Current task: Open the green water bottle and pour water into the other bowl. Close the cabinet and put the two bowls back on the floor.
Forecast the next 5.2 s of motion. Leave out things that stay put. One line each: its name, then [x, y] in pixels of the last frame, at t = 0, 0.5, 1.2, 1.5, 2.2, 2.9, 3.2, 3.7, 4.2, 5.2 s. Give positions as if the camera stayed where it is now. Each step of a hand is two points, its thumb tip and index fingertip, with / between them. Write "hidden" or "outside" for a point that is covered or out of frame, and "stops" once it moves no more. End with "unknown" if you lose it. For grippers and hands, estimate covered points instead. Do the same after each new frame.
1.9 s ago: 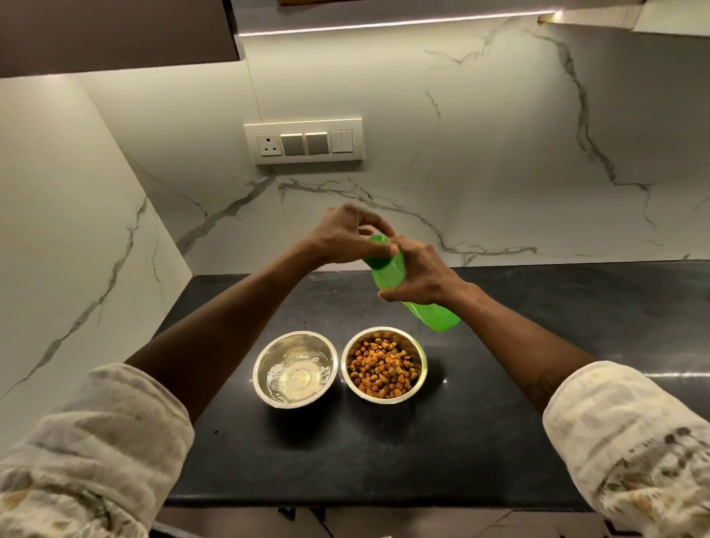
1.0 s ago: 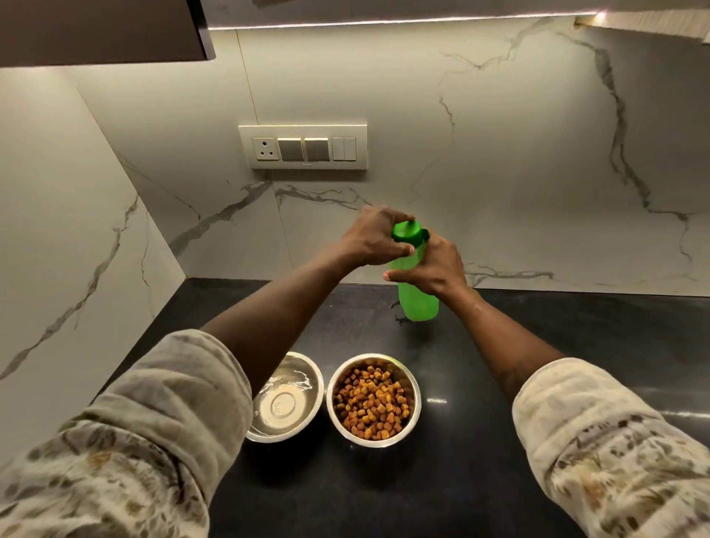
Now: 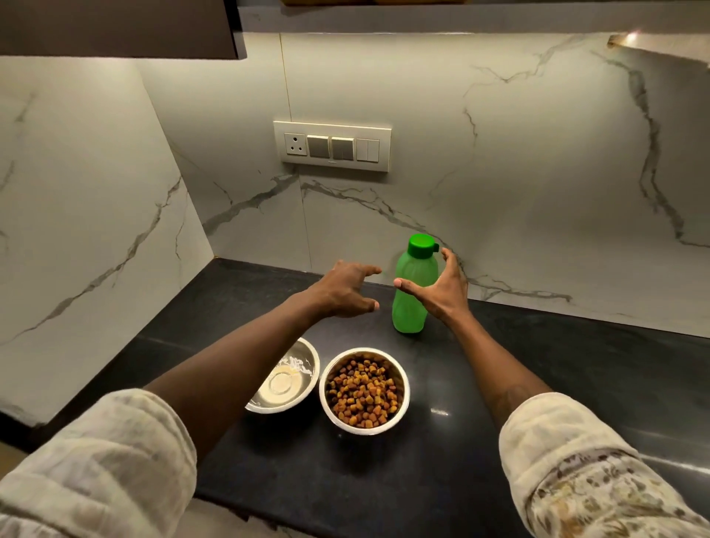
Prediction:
brown cabinet door with instruction sheet: [679, 45] [679, 45] [679, 45] [679, 45] hidden outside outside outside outside [457, 9]
left hand: [378, 304]/[376, 265] [354, 338]/[356, 275] unknown
right hand: [396, 281]/[442, 249] [380, 306]/[447, 252] unknown

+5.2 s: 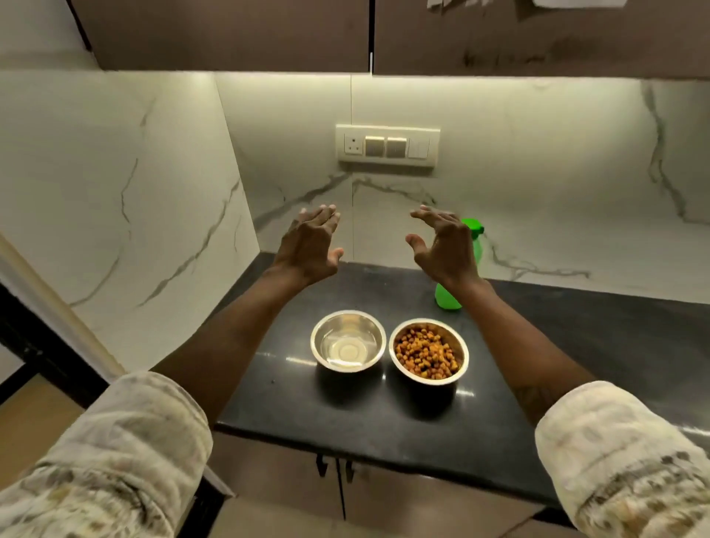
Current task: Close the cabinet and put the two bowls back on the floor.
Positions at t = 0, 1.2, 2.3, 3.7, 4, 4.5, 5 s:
steel water bowl: [348, 341] [324, 357] outside outside outside outside outside
steel bowl of kibble: [428, 352] [411, 353] [55, 472] outside outside outside outside
left hand: [339, 258]/[331, 220] [296, 386]/[301, 372] outside outside outside outside outside
right hand: [412, 245]/[416, 223] [441, 343]/[442, 346] [62, 444]/[72, 443] outside outside outside outside

